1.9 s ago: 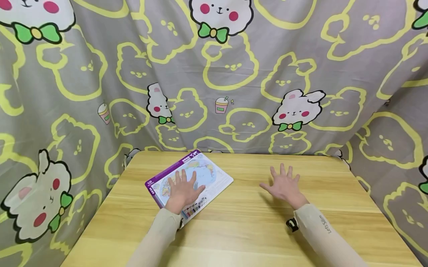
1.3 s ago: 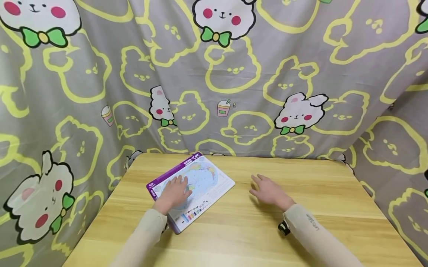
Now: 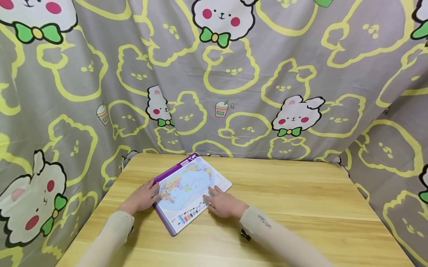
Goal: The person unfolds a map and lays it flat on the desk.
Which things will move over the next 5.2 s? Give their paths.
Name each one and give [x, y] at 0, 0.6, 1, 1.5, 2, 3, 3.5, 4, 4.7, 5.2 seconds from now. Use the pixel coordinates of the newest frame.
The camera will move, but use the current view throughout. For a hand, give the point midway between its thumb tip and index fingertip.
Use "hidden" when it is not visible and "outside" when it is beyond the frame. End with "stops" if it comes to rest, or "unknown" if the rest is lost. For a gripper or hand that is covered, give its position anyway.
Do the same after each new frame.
purple-edged folding world map: [188, 190] [187, 190] [189, 191] [196, 192] [202, 193] [215, 192] [220, 193] [225, 193] [232, 194] [233, 195]

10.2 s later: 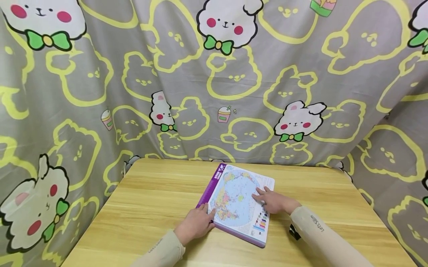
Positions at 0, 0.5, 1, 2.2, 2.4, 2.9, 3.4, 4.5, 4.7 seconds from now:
right hand: [259, 202] [259, 201] [259, 201] [257, 216] [256, 224] [256, 234] [256, 235] [258, 231] [259, 229]

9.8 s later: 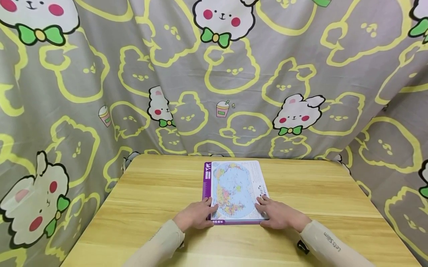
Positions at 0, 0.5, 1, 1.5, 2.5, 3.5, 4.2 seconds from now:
right hand: [259, 216] [258, 216] [245, 217] [226, 218] [220, 217] [228, 203] [235, 193]

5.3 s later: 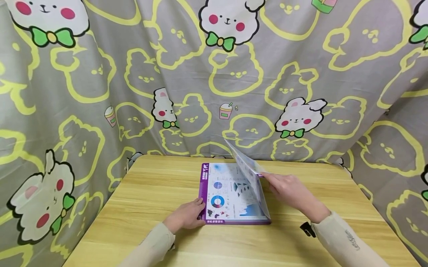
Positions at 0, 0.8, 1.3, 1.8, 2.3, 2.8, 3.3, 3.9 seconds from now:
left hand: [206, 215] [198, 214] [194, 214] [189, 214] unknown
right hand: [266, 180] [276, 178] [285, 176] [289, 176] [293, 176] [295, 176] stops

